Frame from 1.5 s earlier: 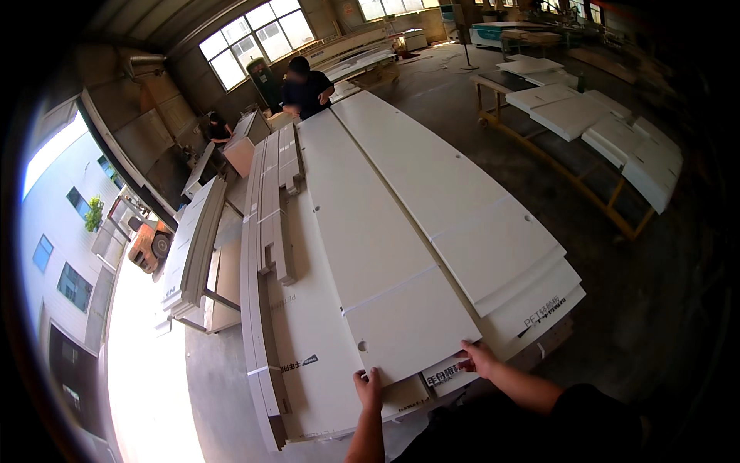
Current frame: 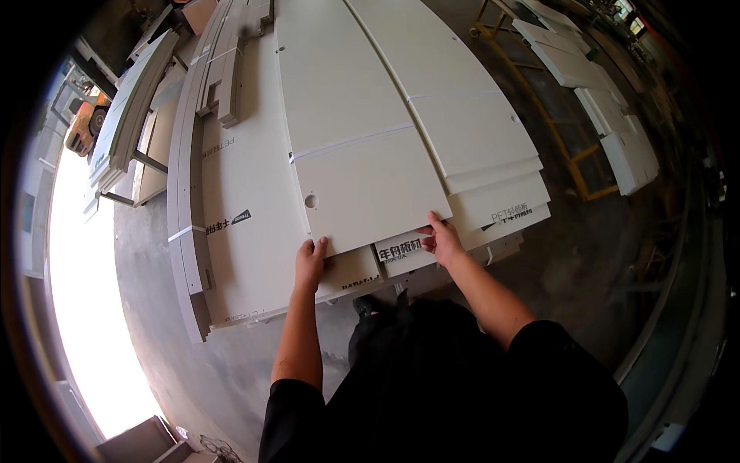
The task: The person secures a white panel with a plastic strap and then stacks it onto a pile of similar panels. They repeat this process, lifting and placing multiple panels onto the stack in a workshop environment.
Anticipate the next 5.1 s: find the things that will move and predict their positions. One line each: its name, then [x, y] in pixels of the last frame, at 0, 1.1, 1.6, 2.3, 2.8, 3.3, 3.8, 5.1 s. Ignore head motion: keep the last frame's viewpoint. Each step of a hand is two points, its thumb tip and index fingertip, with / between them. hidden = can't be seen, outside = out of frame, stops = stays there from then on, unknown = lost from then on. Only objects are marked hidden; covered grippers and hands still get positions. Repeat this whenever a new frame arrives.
strapped white panel bundle: [341, 110] [258, 92] stops
left hand: [323, 238]/[325, 248] [385, 258]/[363, 246] [489, 191]/[473, 174] [482, 169]/[475, 172] [484, 109]/[467, 110] [431, 62]/[425, 74] outside outside
right hand: [431, 212]/[425, 220] [527, 340]/[525, 342] [558, 318]/[552, 320] [590, 206]/[585, 208] [542, 127]/[544, 131] [501, 67]/[501, 70] [478, 41]/[477, 43] outside

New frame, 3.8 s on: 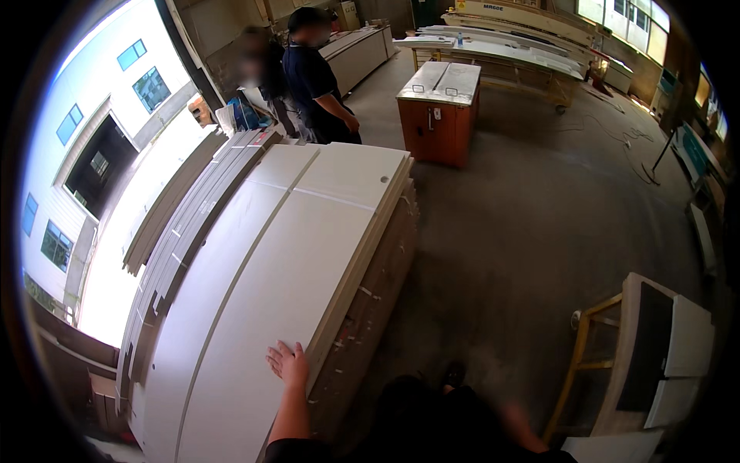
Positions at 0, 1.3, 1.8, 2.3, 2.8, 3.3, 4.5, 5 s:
left hand: [297, 344]/[276, 341] [368, 197]/[346, 202] [367, 196]/[347, 201] [363, 222]/[348, 225] [341, 309]/[346, 339] [470, 356]/[479, 357] outside unknown
right hand: [503, 409]/[502, 408] [401, 170]/[382, 162] [404, 171]/[383, 162] [401, 164]/[385, 157] [398, 169]/[386, 156] [367, 265]/[353, 268] outside outside

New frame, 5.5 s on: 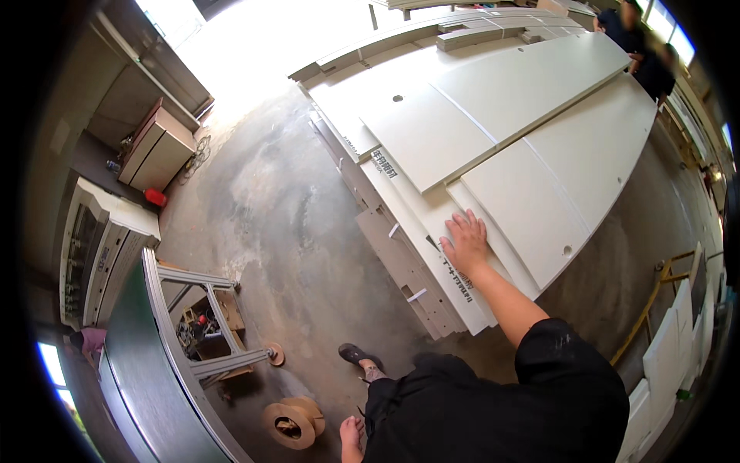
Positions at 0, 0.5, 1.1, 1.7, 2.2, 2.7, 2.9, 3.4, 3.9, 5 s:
strapped white panel bundle: [526, 90] [526, 90] [516, 100] [512, 100] [548, 127] [578, 173] [582, 170] stops
left hand: [351, 417]/[355, 416] [260, 286]/[262, 285] [371, 127]/[364, 132] [377, 111]/[366, 119] [416, 153]/[404, 158] [452, 203]/[437, 200] [454, 203]/[438, 202] [460, 205]/[447, 205] [466, 188]/[462, 171] [472, 180]/[473, 174]
right hand: [447, 240]/[451, 223] [443, 234]/[453, 221] [414, 204]/[424, 212] [425, 176]/[425, 190] [487, 242]/[485, 250] [517, 293]/[513, 298] [520, 292]/[515, 298] [528, 294]/[522, 299] [523, 295]/[520, 307] [533, 296]/[537, 297]

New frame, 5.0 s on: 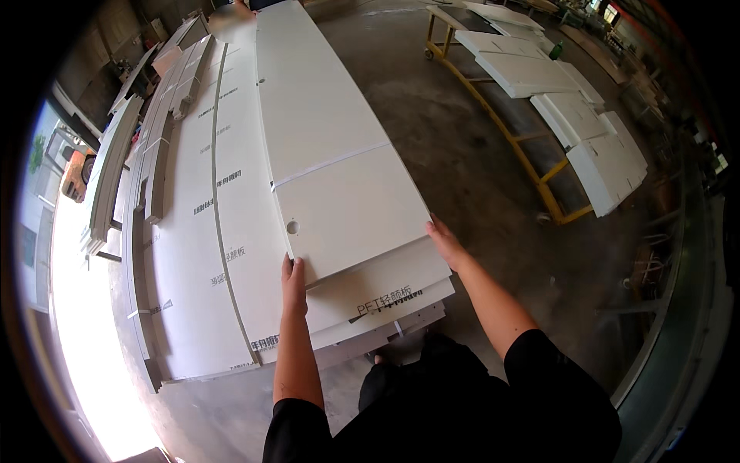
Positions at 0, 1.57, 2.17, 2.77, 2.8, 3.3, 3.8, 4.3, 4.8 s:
strapped white panel bundle: [318, 116] [277, 38] stops
left hand: [297, 259]/[290, 252] [348, 110]/[325, 112] [301, 82]/[284, 91] [267, 54]/[256, 62] [266, 50]/[255, 57] [264, 27]/[254, 31] [267, 29]/[257, 33] [273, 25]/[267, 29] [273, 26]/[266, 30]
right hand: [428, 224]/[428, 216] [507, 161]/[506, 164] [441, 100]/[443, 104] [387, 46]/[389, 50] [384, 44]/[386, 47] [367, 31]/[368, 34] [290, 1]/[287, 1] [280, 10]/[273, 9] [280, 10]/[274, 9]

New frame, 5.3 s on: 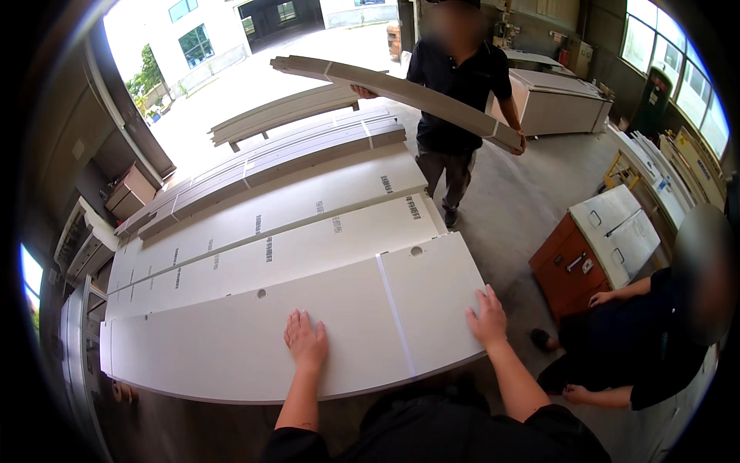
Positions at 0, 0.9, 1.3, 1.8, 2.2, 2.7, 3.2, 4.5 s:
left hand: [319, 325]/[302, 313] [321, 323]/[304, 312] [317, 325]/[301, 312] [322, 326]/[305, 313] [317, 328]/[299, 314] [436, 274]/[413, 259] [438, 262]/[421, 252] [405, 110]/[404, 115]
right hand: [469, 311]/[480, 291] [463, 309]/[474, 294] [467, 309]/[478, 292] [471, 312]/[481, 292] [481, 325]/[488, 307] [524, 356]/[521, 352] [556, 322]/[553, 326] [465, 128]/[467, 132]

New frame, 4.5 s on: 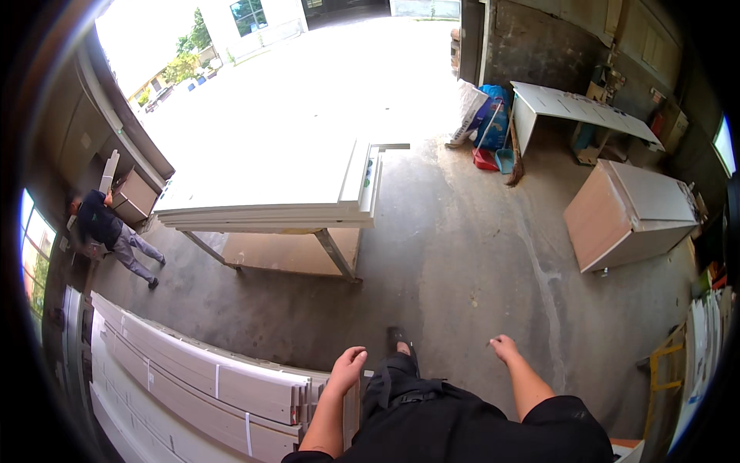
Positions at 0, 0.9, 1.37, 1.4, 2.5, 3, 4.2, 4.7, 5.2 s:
white panel with PET logo print: [266, 188] [274, 139] [278, 146] [279, 146] [282, 145] [278, 154] [270, 142] [265, 139] [276, 148]
left hand: [363, 354]/[364, 350] [320, 220]/[325, 229] [342, 219]/[346, 228] [343, 217]/[346, 226] [352, 229]/[355, 235] [347, 232]/[353, 241] [351, 223]/[361, 238] [352, 216]/[360, 232] [346, 220]/[353, 230]
right hand: [492, 341]/[495, 342] [372, 145]/[369, 143] [359, 150]/[354, 152] [359, 150]/[356, 152] [369, 148]/[374, 153] [368, 149]/[377, 156] [367, 147]/[376, 151] stops

